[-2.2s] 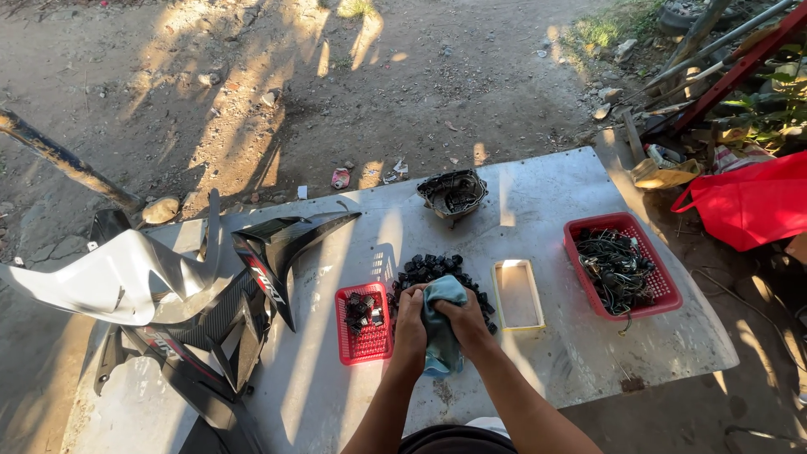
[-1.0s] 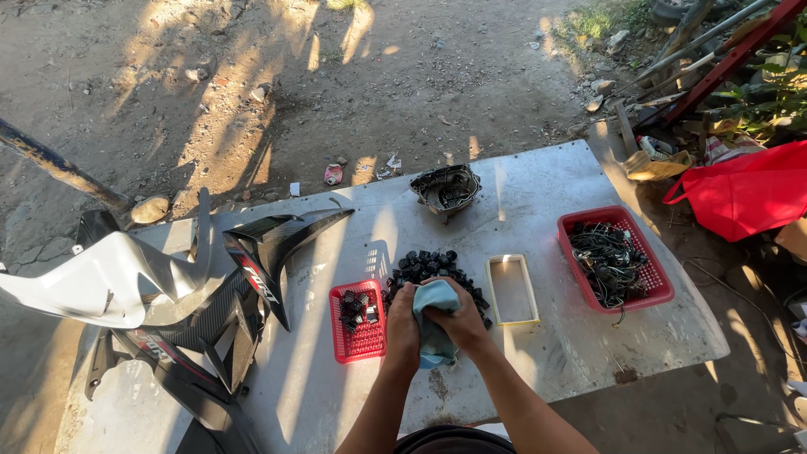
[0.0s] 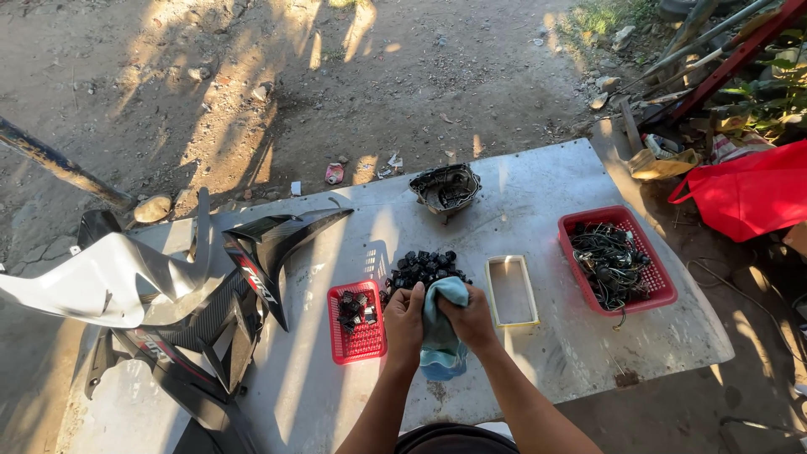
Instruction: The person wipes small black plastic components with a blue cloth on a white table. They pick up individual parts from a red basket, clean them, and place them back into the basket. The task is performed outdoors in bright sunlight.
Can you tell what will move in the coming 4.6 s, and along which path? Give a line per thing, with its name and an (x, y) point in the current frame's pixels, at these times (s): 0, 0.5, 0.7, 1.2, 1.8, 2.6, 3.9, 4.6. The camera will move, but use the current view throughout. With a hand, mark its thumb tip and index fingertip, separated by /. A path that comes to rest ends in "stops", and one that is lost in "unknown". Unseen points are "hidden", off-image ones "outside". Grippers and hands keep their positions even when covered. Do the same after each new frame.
blue cloth: (443, 324) (445, 312) (445, 312) (445, 318) (439, 334) (434, 331) (424, 326) (408, 342)
left hand: (419, 284)/(421, 302) (420, 292)/(420, 281) (425, 293)/(423, 287) (422, 295)/(418, 286) (413, 296)/(412, 287) (404, 300)/(405, 290) (402, 301)/(408, 292) (386, 306)/(398, 303)
right hand: (438, 296)/(439, 292) (440, 290)/(441, 286) (443, 288)/(441, 287) (452, 288)/(453, 267) (432, 292)/(424, 289) (428, 292)/(437, 277) (421, 292)/(420, 297) (398, 306)/(403, 312)

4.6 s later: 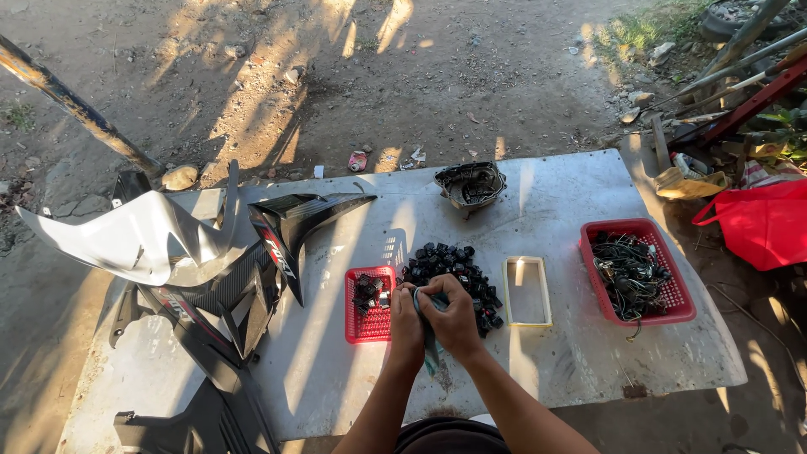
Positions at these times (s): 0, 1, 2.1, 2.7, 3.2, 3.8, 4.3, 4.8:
blue cloth: (429, 325) (442, 321) (441, 334) (443, 322) (435, 307) (431, 318) (442, 322) (434, 307)
left hand: (408, 290)/(420, 288) (418, 289)/(433, 290) (431, 278)/(423, 281) (414, 274)/(426, 275) (399, 278)/(426, 282) (412, 268)/(433, 281) (435, 277)/(444, 285) (425, 267)/(422, 277)
right hand: (422, 289)/(426, 296) (436, 284)/(437, 288) (437, 290)/(435, 295) (463, 278)/(460, 279) (438, 283)/(434, 276) (415, 298)/(417, 269) (442, 281)/(438, 274) (439, 281)/(427, 265)

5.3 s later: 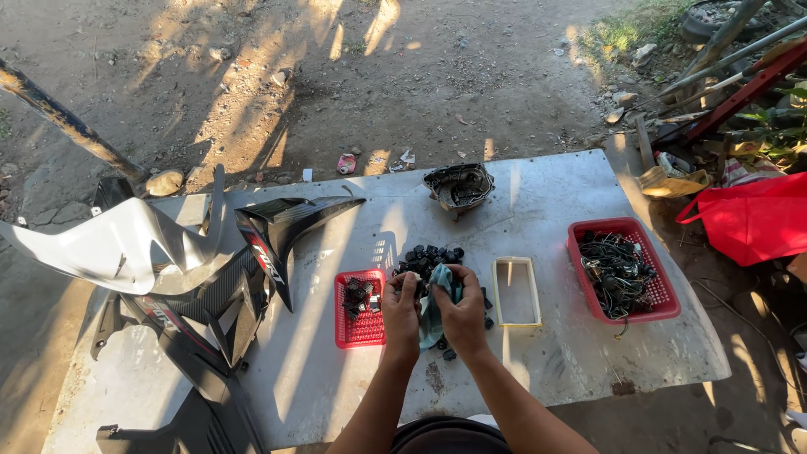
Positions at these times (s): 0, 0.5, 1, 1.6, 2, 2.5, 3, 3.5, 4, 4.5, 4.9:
blue cloth: (435, 306) (430, 310) (440, 325) (442, 316) (436, 319) (438, 313) (438, 319) (432, 319) (431, 323) stops
left hand: (408, 274)/(409, 276) (402, 277)/(417, 294) (424, 278)/(429, 292) (424, 281)/(428, 293) (416, 276)/(423, 288) (420, 273)/(426, 284) (415, 276)/(424, 295) (407, 277)/(416, 293) (405, 278)/(413, 295) (404, 277)/(420, 287) (417, 281)/(435, 296)
right hand: (439, 286)/(447, 267) (426, 297)/(420, 282) (438, 293)/(437, 281) (441, 283)/(441, 276) (432, 290)/(433, 285) (432, 292)/(437, 283) (428, 297)/(427, 285) (424, 294)/(422, 287) (423, 302)/(425, 298) (422, 306)/(427, 302) (432, 297)/(438, 295)

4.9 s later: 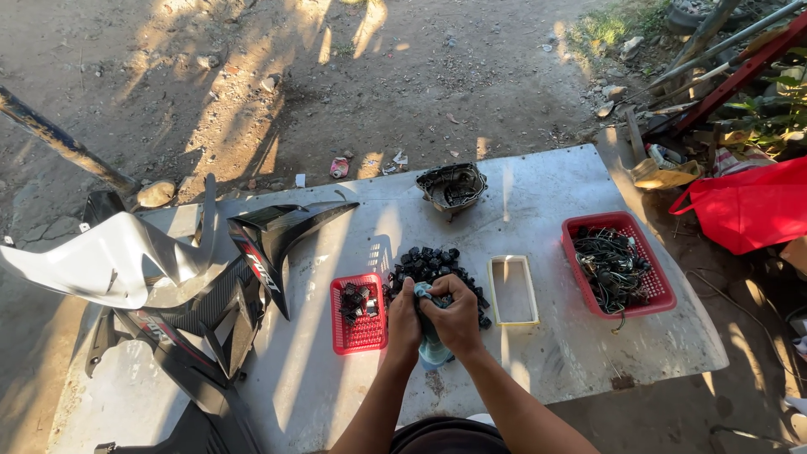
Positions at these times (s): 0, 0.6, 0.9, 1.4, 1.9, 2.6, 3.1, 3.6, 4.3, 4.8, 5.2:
blue cloth: (430, 327) (423, 326) (428, 323) (433, 326) (425, 318) (431, 331) (430, 328) (434, 335) (438, 328) (438, 330) (445, 309)
left hand: (408, 284)/(428, 298) (402, 278)/(424, 292) (407, 284)/(430, 299) (417, 285)/(438, 298) (406, 282)/(427, 291) (410, 286)/(424, 297) (413, 285)/(424, 296) (417, 287)/(426, 301) (426, 289)/(433, 300) (411, 283)/(412, 285) (406, 285)/(411, 283)
right hand: (425, 299)/(430, 297) (419, 296)/(424, 295) (423, 288)/(431, 290) (427, 287)/(436, 287) (422, 304)/(424, 294) (423, 306)/(424, 302) (427, 305)/(431, 302) (431, 300)/(437, 300) (441, 275)/(440, 285) (431, 290)/(417, 294) (445, 275)/(451, 275)

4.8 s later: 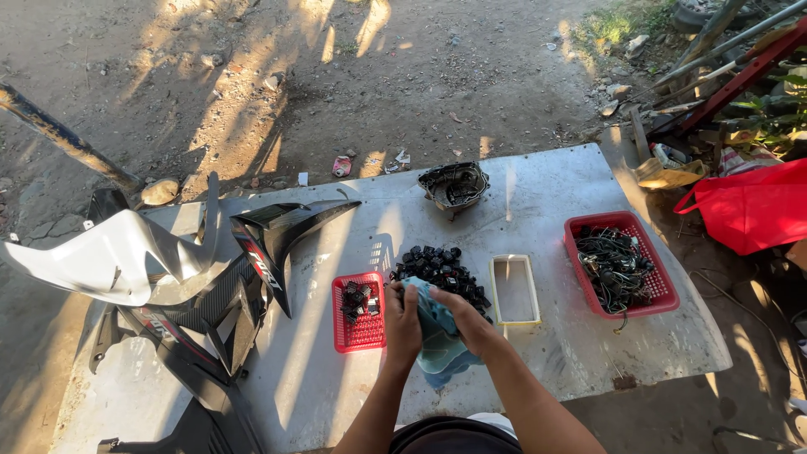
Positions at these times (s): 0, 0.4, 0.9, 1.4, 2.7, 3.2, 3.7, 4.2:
blue cloth: (439, 330) (447, 310) (428, 312) (439, 329) (432, 323) (439, 335) (438, 318) (479, 339)
left hand: (413, 283)/(414, 285) (407, 285)/(413, 283) (402, 281)/(427, 290) (421, 286)/(443, 308) (417, 287)/(438, 294) (422, 284)/(440, 289) (419, 277)/(434, 284) (452, 283)/(469, 318)
right hand: (433, 291)/(419, 294) (447, 276)/(453, 276) (410, 316)/(409, 276) (432, 284)/(431, 298) (420, 300)/(425, 276) (443, 282)/(433, 281) (447, 285)/(424, 274) (470, 299)/(460, 281)

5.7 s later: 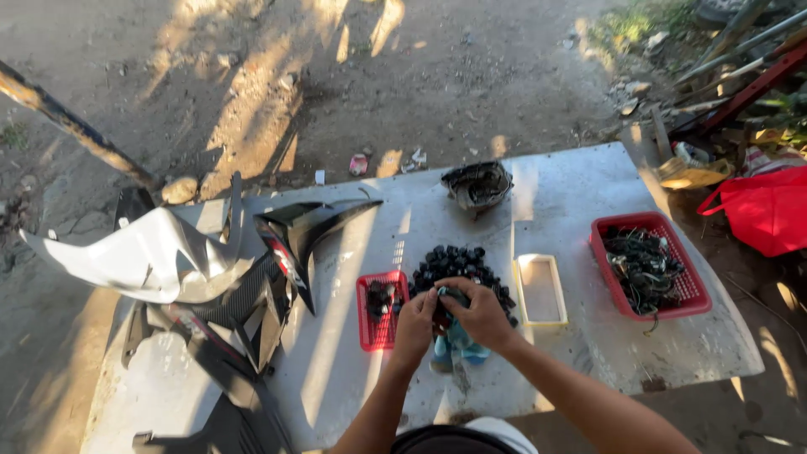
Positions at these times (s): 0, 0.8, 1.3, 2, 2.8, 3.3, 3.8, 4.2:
blue cloth: (455, 330) (451, 307) (449, 317) (452, 317) (446, 324) (455, 329) (446, 301) (440, 330)
left hand: (434, 291)/(445, 307) (427, 284)/(439, 296) (434, 283)/(445, 295) (435, 282)/(450, 294) (418, 281)/(438, 293) (417, 284)/(432, 293) (432, 292)/(436, 286) (427, 282)/(428, 282)
right hand: (443, 295)/(436, 281) (440, 288)/(441, 293) (458, 282)/(462, 292) (454, 288)/(461, 296) (442, 300)/(450, 275) (466, 289)/(463, 276) (448, 292)/(450, 285) (432, 306)/(445, 310)

